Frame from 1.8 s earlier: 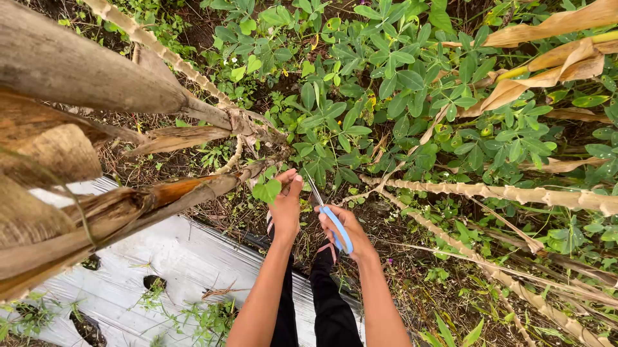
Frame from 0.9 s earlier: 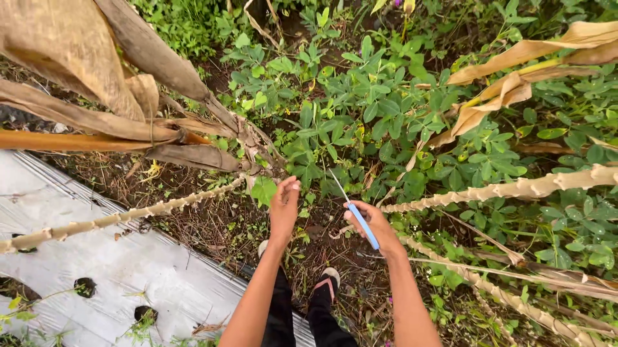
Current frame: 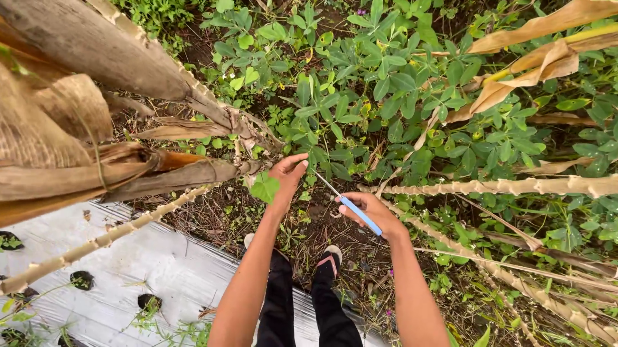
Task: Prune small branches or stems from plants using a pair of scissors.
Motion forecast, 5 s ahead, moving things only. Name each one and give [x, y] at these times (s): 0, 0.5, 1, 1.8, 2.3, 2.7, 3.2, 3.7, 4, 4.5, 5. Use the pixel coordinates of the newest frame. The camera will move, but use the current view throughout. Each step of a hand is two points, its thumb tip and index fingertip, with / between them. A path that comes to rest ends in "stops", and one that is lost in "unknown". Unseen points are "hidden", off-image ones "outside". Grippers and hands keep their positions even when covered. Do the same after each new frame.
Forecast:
blue-handled scissors: [346, 201] [345, 201] [355, 206] [350, 208] [351, 212] [350, 210] [355, 212] [379, 203] [378, 199] [372, 191] [365, 188]
left hand: [306, 163]/[306, 154] [307, 165]/[313, 158] [317, 161]/[316, 155] [322, 164]/[320, 158] [317, 166]/[318, 161] [318, 170]/[320, 166] [314, 164]/[313, 156] [327, 176]/[330, 165] [347, 181]/[350, 163] [340, 155]/[343, 142] [332, 152]/[331, 145]
right hand: [337, 210]/[334, 202] [339, 211]/[336, 201] [348, 212]/[344, 207] [343, 216]/[340, 206] [343, 219]/[340, 211] [343, 220]/[341, 208] [348, 219]/[345, 209] [371, 207]/[366, 200] [370, 202]/[367, 197] [365, 196]/[363, 190] [358, 195]/[359, 185]

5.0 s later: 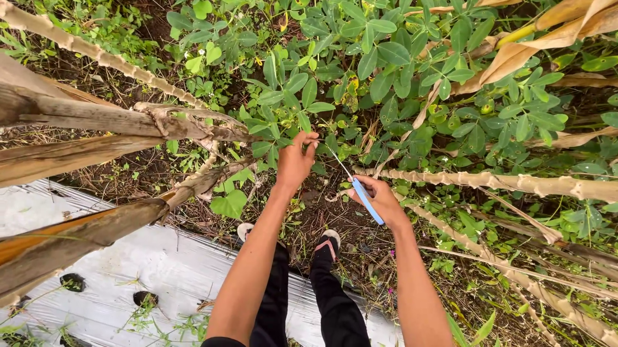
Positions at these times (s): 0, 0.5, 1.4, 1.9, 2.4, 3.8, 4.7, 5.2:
blue-handled scissors: [355, 183] [354, 182] [394, 215] [433, 221] [415, 181] [413, 144] [374, 141] [371, 129]
left hand: [315, 144]/[314, 135] [318, 146]/[314, 143] [313, 178]/[318, 169] [298, 178]/[306, 165] [303, 114]/[313, 105] [373, 27]/[362, 6] [340, 86]/[314, 74] [332, 87]/[322, 62]
right hand: [347, 193]/[350, 179] [348, 190]/[349, 174] [385, 224]/[382, 208] [424, 229]/[410, 210] [403, 185]/[397, 171] [402, 145]/[404, 136] [365, 146]/[366, 141] [363, 135]/[366, 132]

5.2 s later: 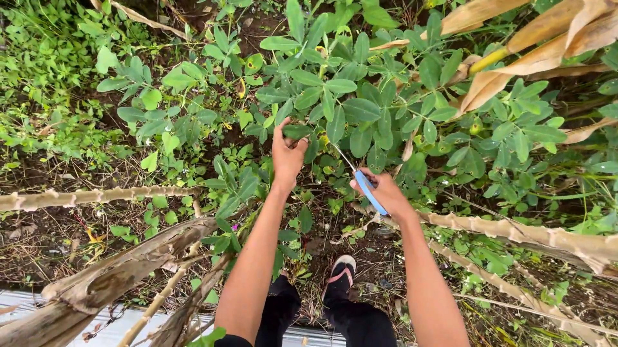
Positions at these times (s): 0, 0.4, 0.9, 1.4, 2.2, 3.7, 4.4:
blue-handled scissors: [358, 174] [347, 169] [344, 177] [330, 169] [330, 171] [412, 168] [399, 149]
left hand: [306, 141]/[289, 117] [305, 142]/[290, 121] [303, 142]/[288, 123] [306, 144]/[291, 126] [310, 146]/[295, 130] [328, 81]/[280, 39] [329, 141]/[339, 128]
right hand: [351, 184]/[354, 178] [339, 177]/[345, 168] [337, 183]/[336, 181] [320, 169]/[321, 178] [320, 171]/[322, 183] [399, 177]/[397, 165] [388, 155]/[384, 146]

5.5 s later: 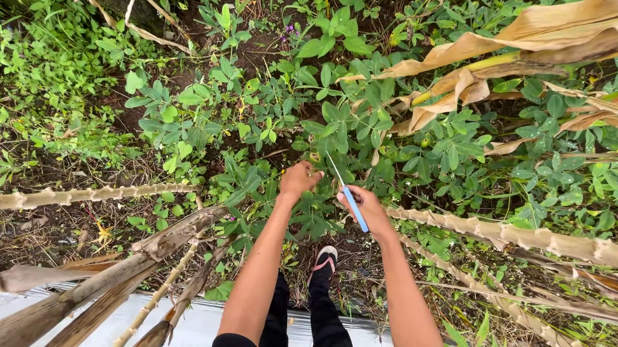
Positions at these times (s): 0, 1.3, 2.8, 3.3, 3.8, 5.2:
blue-handled scissors: [347, 191] [346, 195] [328, 185] [326, 183] [330, 185] [335, 190]
left hand: [323, 175]/[310, 167] [318, 178]/[317, 176] [301, 162]/[299, 158] [303, 163]/[298, 160] [302, 164]/[295, 159] [301, 160]/[302, 161]
right hand: [338, 197]/[337, 191] [338, 201]/[337, 193] [320, 193]/[321, 183] [318, 190]/[320, 181] [321, 190]/[322, 184] [328, 194]/[328, 189]

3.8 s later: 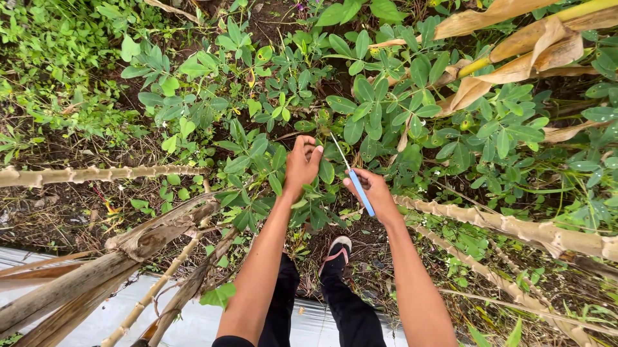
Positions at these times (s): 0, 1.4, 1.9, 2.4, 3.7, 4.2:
blue-handled scissors: [352, 174] [358, 180] [367, 191] [420, 225] outside outside
left hand: [321, 148]/[313, 142] [320, 144]/[321, 145] [316, 147]/[320, 139] [284, 179]/[306, 161] outside/[310, 293] outside/[398, 244]
right hand: [343, 180]/[344, 172] [351, 185]/[350, 179] [358, 196]/[357, 188] [407, 234]/[405, 215] outside outside

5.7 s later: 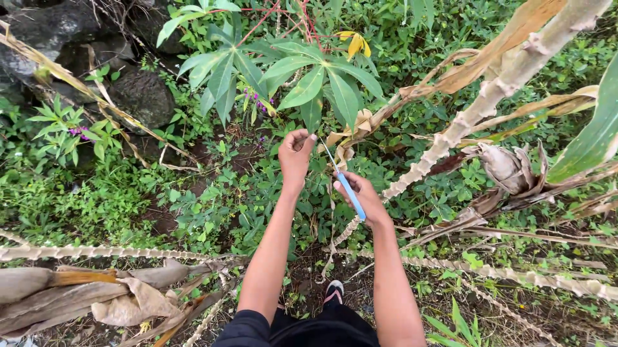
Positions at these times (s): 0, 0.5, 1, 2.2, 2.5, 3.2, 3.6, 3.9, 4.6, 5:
blue-handled scissors: [341, 177] [338, 166] [339, 173] [347, 167] [336, 170] [324, 204] [318, 209] [325, 209] [361, 220] [382, 243]
left hand: [312, 137]/[308, 134] [312, 142]/[308, 139] [308, 150]/[304, 146] [322, 128]/[322, 123] [308, 142]/[311, 140] [292, 182]/[293, 180] [283, 191]/[284, 191] [275, 191]/[281, 186] [321, 192]/[327, 186] [349, 202]/[357, 199]
right hand: [334, 185]/[333, 174] [330, 172]/[329, 165] [332, 179]/[330, 170] [338, 174]/[338, 166] [328, 178]/[326, 168] [318, 216]/[316, 201] [312, 221]/[311, 209] [318, 219]/[316, 208] [355, 231]/[354, 217] [372, 250]/[375, 236]

